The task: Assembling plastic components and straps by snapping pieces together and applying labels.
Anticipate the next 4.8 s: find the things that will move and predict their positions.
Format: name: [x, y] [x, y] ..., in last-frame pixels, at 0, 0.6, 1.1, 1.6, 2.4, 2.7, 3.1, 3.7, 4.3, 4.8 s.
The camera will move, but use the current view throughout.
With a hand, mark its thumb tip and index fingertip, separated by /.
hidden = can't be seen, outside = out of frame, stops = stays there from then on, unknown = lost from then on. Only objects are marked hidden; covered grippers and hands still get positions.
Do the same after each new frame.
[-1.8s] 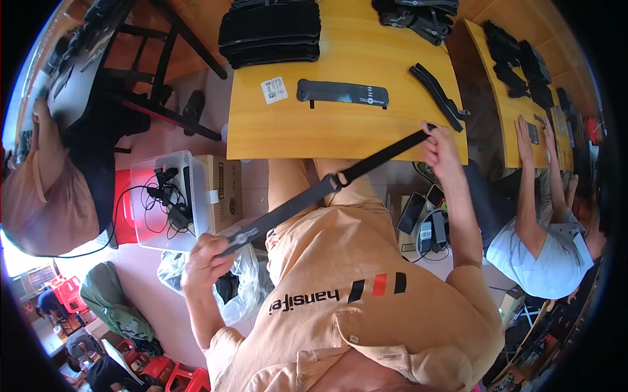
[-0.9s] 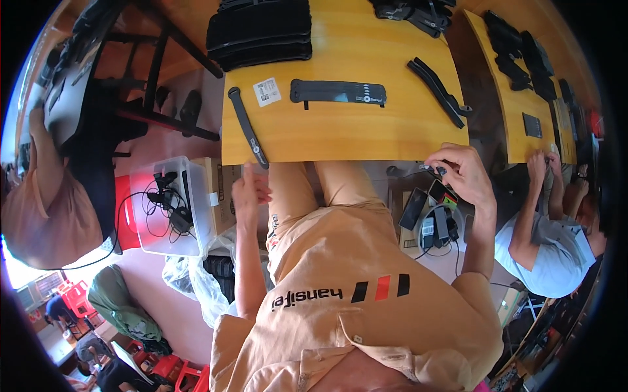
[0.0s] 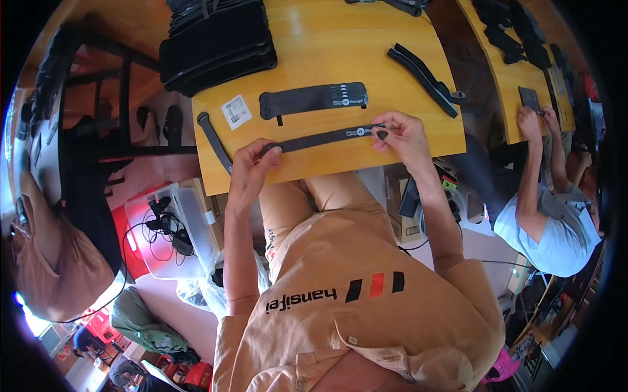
dark gray strap with logo: [320, 139] [315, 116] [316, 114] stops
left hand: [279, 150]/[281, 150] [267, 125]/[265, 125] [267, 121]/[265, 122] stops
right hand: [375, 130]/[373, 124] [369, 110]/[367, 106] [370, 109]/[371, 102] stops

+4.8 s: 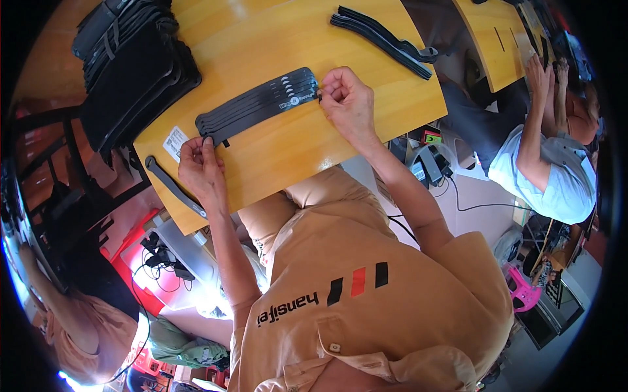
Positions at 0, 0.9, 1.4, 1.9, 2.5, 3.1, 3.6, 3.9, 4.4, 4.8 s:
dark gray layered strap bundle: [174, 188] [174, 188] [174, 188] [174, 188] [174, 188] [174, 188] [183, 187] [198, 209] [196, 220] [188, 219]
right hand: [321, 93]/[324, 84] [322, 92]/[325, 83] [322, 89]/[321, 82] [333, 84]/[333, 75] [275, 104]/[272, 67] [282, 112]/[274, 84] [228, 203]/[204, 207] [241, 216]/[221, 218] [270, 217]/[255, 219] [273, 221]/[262, 220]

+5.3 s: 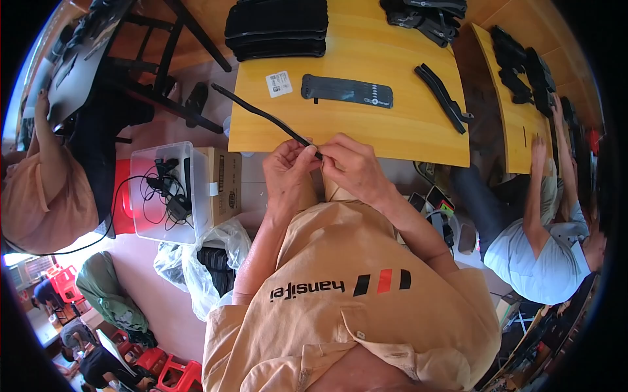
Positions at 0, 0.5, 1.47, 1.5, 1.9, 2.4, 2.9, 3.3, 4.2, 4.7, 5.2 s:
dark gray layered strap bundle: [267, 116] [268, 121] [276, 122] [276, 123] [278, 121] [277, 131] [291, 139] [302, 145] [298, 137] [298, 163] [292, 163]
left hand: [311, 147]/[312, 139] [311, 147]/[311, 142] [312, 158]/[308, 176] [311, 158]/[306, 176] [309, 157]/[306, 177] [300, 157]/[302, 180] [305, 174]/[300, 200] [308, 189]/[298, 216] [303, 179]/[294, 211] [307, 179]/[291, 214] [305, 169]/[303, 200]
right hand: [328, 157]/[327, 153] [330, 158]/[327, 154] [320, 161]/[315, 158] [320, 162]/[315, 159] [318, 161]/[315, 157] [314, 164]/[312, 158] [316, 186]/[320, 177] [321, 198]/[331, 198] [314, 193]/[323, 188] [332, 170]/[339, 192] [325, 170]/[329, 179]

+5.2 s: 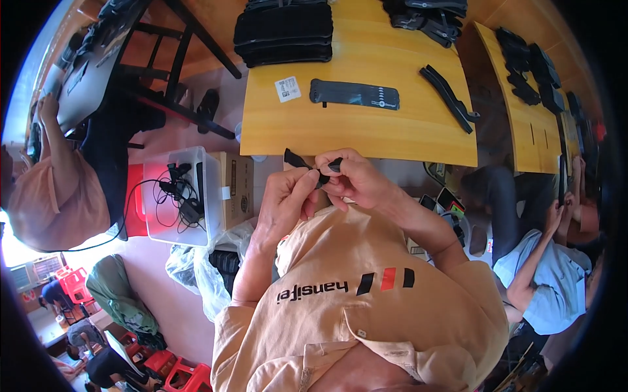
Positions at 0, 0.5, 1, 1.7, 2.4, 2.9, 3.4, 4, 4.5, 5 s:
dark gray layered strap bundle: [301, 165] [309, 169] [207, 192] [264, 123] stops
dark gray strap with logo: hidden hidden [390, 142] [395, 174] [371, 168] [355, 132] [352, 113] stops
left hand: [314, 170]/[312, 200] [307, 177]/[305, 207] [161, 212]/[161, 230] [278, 149]/[291, 156] [359, 160]/[353, 138] [321, 137]/[322, 137] [312, 109]/[311, 110] [310, 108]/[307, 109] stops
right hand: [333, 171]/[336, 180] [317, 184]/[323, 197] [436, 136]/[430, 140] [426, 166]/[422, 163] [391, 166]/[381, 160] [405, 135]/[403, 130] [395, 119]/[396, 114] stops

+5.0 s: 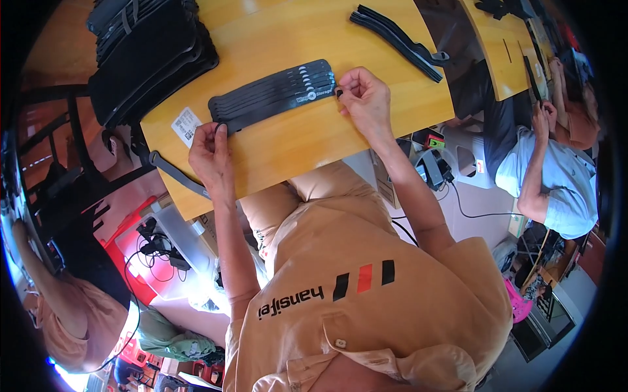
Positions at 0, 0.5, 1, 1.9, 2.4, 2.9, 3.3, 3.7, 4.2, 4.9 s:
left hand: [222, 127]/[222, 128] [220, 126]/[220, 127] [222, 125]/[219, 128] [220, 122]/[215, 129] [221, 121]/[217, 129] [222, 122]/[217, 130] [223, 121]/[217, 127] [223, 120]/[215, 128] [261, 129]/[233, 104] [269, 137]/[219, 104]
right hand: [340, 90]/[340, 84] [339, 90]/[340, 85] [338, 89]/[339, 84] [339, 89]/[338, 84] [339, 87]/[340, 84] [339, 86]/[339, 84] [340, 87]/[342, 84] [338, 86]/[341, 84] [326, 97]/[325, 77] [327, 90]/[332, 54]

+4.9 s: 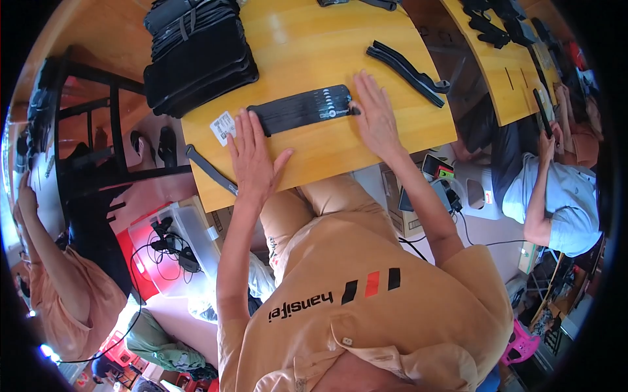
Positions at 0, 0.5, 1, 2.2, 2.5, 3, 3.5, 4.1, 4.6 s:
dark gray layered strap bundle: [213, 172] [213, 172] [217, 181] [239, 187] [237, 183] [238, 187] [243, 185] [236, 186] [232, 181]
left hand: [293, 147]/[254, 113] [323, 128]/[291, 92] [211, 182]/[198, 171] [274, 202]/[278, 189] [281, 203]/[279, 189] [280, 204]/[279, 193] [281, 198]/[284, 190] [279, 200]/[279, 193] [285, 198]/[282, 190]
right hand: [345, 112]/[350, 81] [307, 100]/[308, 72] [292, 171]/[284, 144] [305, 207]/[294, 205] [304, 209]/[295, 207] [303, 214]/[297, 213] [304, 211]/[300, 207] [304, 209]/[295, 207] [307, 213]/[300, 210]

